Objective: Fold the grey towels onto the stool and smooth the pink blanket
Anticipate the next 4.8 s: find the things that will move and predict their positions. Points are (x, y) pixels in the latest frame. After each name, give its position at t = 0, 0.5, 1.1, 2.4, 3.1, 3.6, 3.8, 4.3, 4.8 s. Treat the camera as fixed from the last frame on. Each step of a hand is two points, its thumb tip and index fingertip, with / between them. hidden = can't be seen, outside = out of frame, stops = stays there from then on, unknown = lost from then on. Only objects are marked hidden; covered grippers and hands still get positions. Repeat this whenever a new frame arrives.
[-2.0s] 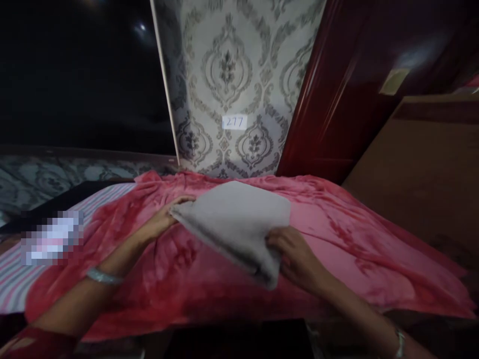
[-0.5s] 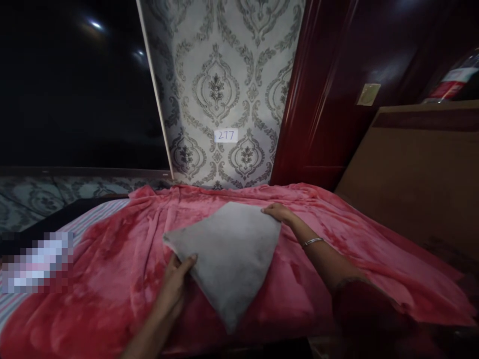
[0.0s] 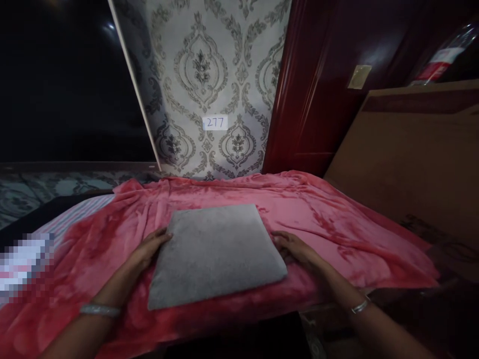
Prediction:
right hand: (270, 237)/(268, 233) (261, 229)/(261, 212) (223, 237)/(227, 219) (247, 216)/(251, 207) (197, 275)/(201, 247) (269, 261)/(268, 242) (253, 247)/(253, 230) (184, 241)/(181, 226) (250, 215)/(252, 205)

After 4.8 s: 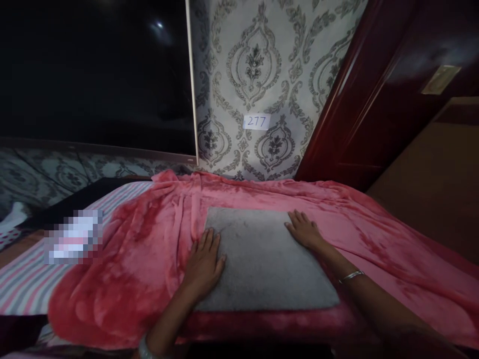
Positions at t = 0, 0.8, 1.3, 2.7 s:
left hand: (222, 256)/(218, 236) (212, 225)/(215, 214) (215, 226)/(216, 213) (214, 234)/(213, 233)
right hand: (285, 222)/(286, 212) (248, 220)/(249, 211) (274, 234)/(275, 219) (302, 237)/(296, 229)

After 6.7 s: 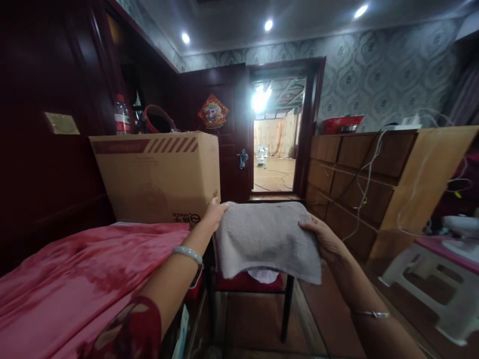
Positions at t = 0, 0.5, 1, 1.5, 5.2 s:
left hand: (233, 205)/(225, 193) (227, 204)/(229, 199) (244, 214)/(238, 197) (250, 242)/(245, 206) unknown
right hand: (298, 223)/(292, 206) (293, 217)/(290, 205) (281, 221)/(284, 197) (269, 240)/(265, 207) unknown

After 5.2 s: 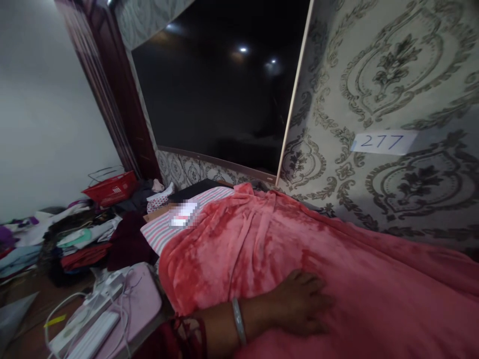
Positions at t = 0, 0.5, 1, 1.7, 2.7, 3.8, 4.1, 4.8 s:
pink fleece blanket: (314, 279) (317, 290) (318, 288) (317, 290) (322, 291) (320, 274) (324, 281) (336, 299)
left hand: (334, 337)/(336, 301) (208, 233)/(213, 230) (176, 236)/(174, 240) (173, 235)/(171, 237) (171, 229)/(173, 228) (220, 202)/(214, 200) unknown

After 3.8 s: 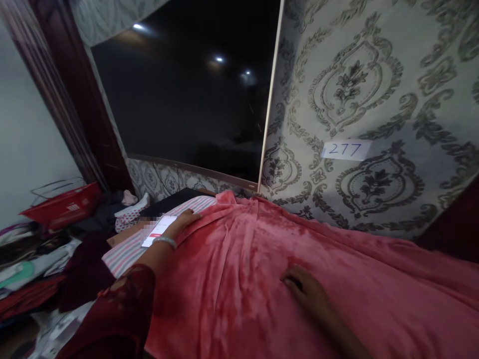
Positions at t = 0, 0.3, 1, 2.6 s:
pink fleece blanket: (307, 284) (312, 291) (323, 308) (329, 279)
right hand: (285, 279)/(281, 284) (285, 279)/(281, 283) (284, 275)/(279, 277) outside

